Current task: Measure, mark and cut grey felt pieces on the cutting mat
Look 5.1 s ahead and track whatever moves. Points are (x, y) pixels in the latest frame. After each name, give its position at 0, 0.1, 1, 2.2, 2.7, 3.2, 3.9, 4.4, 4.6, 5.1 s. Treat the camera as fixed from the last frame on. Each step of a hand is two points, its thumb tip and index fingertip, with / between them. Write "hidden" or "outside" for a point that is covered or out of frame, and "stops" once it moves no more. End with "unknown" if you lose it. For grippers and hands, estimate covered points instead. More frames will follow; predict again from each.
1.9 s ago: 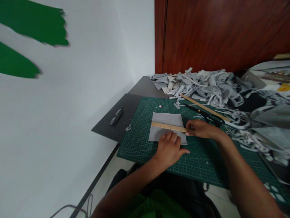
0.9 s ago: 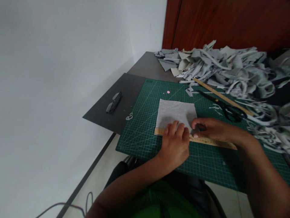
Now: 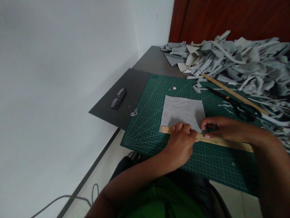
wooden ruler: (204, 139) (204, 139) (203, 135) (201, 133) (202, 133) (202, 133) (202, 133) (207, 137) stops
left hand: (194, 139)/(194, 139) (193, 139)/(194, 139) (193, 135)/(194, 135) (196, 134)/(196, 133) (195, 133)/(196, 133) (195, 133)/(195, 131) (194, 133)/(196, 133) (193, 136)/(194, 136) stops
right hand: (204, 136)/(204, 134) (203, 136)/(204, 134) (212, 124)/(204, 119) (207, 128)/(208, 129) (206, 129)/(213, 131) (206, 129)/(211, 131) (207, 129)/(212, 133) (205, 130)/(208, 134) (204, 128)/(210, 135) (204, 130)/(213, 136)

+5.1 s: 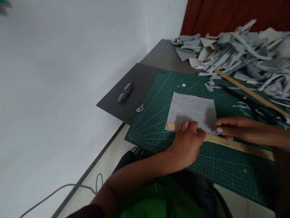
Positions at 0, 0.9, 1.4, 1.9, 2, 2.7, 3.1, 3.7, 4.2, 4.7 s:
wooden ruler: (217, 140) (212, 134) (209, 133) stops
left hand: (202, 138)/(202, 137) (200, 133)/(203, 130) (199, 133)/(202, 130) (199, 133)/(202, 130) (199, 133)/(202, 130) (199, 133)/(201, 130) (199, 133)/(202, 131) (199, 132)/(201, 131) (201, 132)/(201, 129) (201, 133)/(202, 127)
right hand: (215, 131)/(224, 139) (219, 130)/(227, 134) (217, 131)/(226, 134) (216, 132)/(219, 133) (217, 132)/(218, 133) (218, 131)/(218, 130) (217, 132)/(217, 132) (251, 94)/(251, 100) (240, 102)/(241, 104) (222, 137)/(219, 134)

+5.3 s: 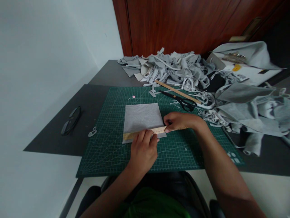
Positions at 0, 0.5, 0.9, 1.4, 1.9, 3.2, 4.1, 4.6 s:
grey felt rectangle: (144, 121) (143, 122) (151, 129) (149, 131) (155, 147) (149, 162) (146, 166) (146, 166)
wooden ruler: (159, 130) (158, 122) (156, 118) (155, 110) (151, 123) (146, 136) (147, 144) (144, 142)
left hand: (156, 139)/(156, 136) (151, 136)/(149, 139) (160, 143)/(165, 138) (149, 138)/(139, 137) (156, 144)/(150, 137) (153, 141)/(154, 135) (159, 153)/(156, 142) (167, 158)/(157, 141)
right hand: (167, 133)/(169, 128) (164, 126)/(166, 124) (157, 121)/(159, 123) (156, 114)/(157, 115) (153, 125)/(153, 127) (153, 131)/(151, 132) (153, 137)/(153, 138) (153, 135)/(153, 136)

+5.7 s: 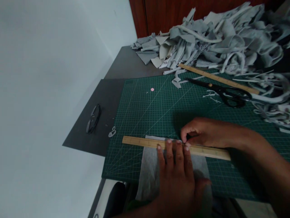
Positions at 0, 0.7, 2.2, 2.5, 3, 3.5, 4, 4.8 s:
wooden ruler: (175, 147) (175, 147) (169, 145) (169, 145) (172, 145) (176, 147) (176, 147) (170, 144)
left hand: (207, 180)/(187, 146) (205, 180)/(188, 147) (208, 177)/(186, 149) (209, 177)/(187, 149) (211, 180)/(188, 149) (214, 184)/(188, 149) (215, 184)/(188, 149) (209, 178)/(187, 148)

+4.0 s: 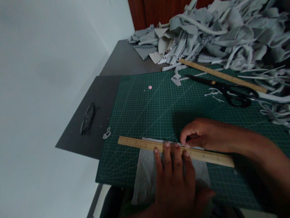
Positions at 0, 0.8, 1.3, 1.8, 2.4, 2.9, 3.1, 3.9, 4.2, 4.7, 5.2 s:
wooden ruler: (174, 150) (169, 148) (169, 148) (169, 148) (174, 150) (174, 150) (174, 150) (164, 146) (167, 146) (165, 143) (168, 145)
light blue tailor's chalk: hidden hidden hidden hidden hidden hidden hidden (163, 130) (156, 145) (153, 145) (145, 136)
left hand: (215, 192)/(187, 153) (208, 185)/(186, 152) (211, 186)/(187, 153) (211, 187)/(187, 153) (216, 192)/(187, 153) (218, 196)/(188, 154) (225, 208)/(187, 155) (188, 173)/(185, 151) (187, 176)/(183, 152) (189, 176)/(184, 152) (190, 175)/(187, 151)
right hand: (185, 145)/(183, 151) (186, 144)/(182, 149) (187, 144)/(183, 149) (186, 144)/(183, 150) (187, 144)/(183, 150) (186, 145)/(184, 151) (183, 147)/(181, 146) (161, 137)/(159, 130) (153, 151)/(152, 143) (150, 149)/(147, 149) (144, 135)/(140, 137)

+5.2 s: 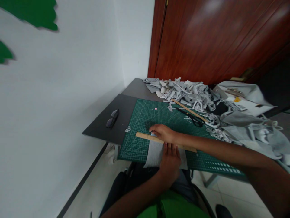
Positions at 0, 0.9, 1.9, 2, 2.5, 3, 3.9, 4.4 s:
grey felt rectangle: (161, 154) (161, 154) (161, 154) (161, 154) (161, 154) (163, 153) (167, 154) (173, 126)
wooden ruler: (165, 142) (165, 142) (163, 140) (163, 140) (164, 140) (164, 134) (166, 131) (166, 131)
light blue tailor's chalk: (153, 134) hidden hidden hidden (172, 121) (171, 120) (171, 120) hidden
left hand: (177, 163)/(176, 147) (178, 165)/(176, 146) (178, 162)/(175, 144) (179, 163)/(175, 143) (188, 165)/(174, 143) (180, 154)/(174, 136) (177, 139)/(173, 139) (169, 109)/(165, 112)
right hand: (153, 133)/(150, 134) (158, 136)/(157, 139) (187, 142)/(183, 145) (190, 142)/(186, 146) (174, 120)/(171, 121) (175, 118)/(172, 116) (192, 120)/(191, 117) (192, 122)/(190, 116)

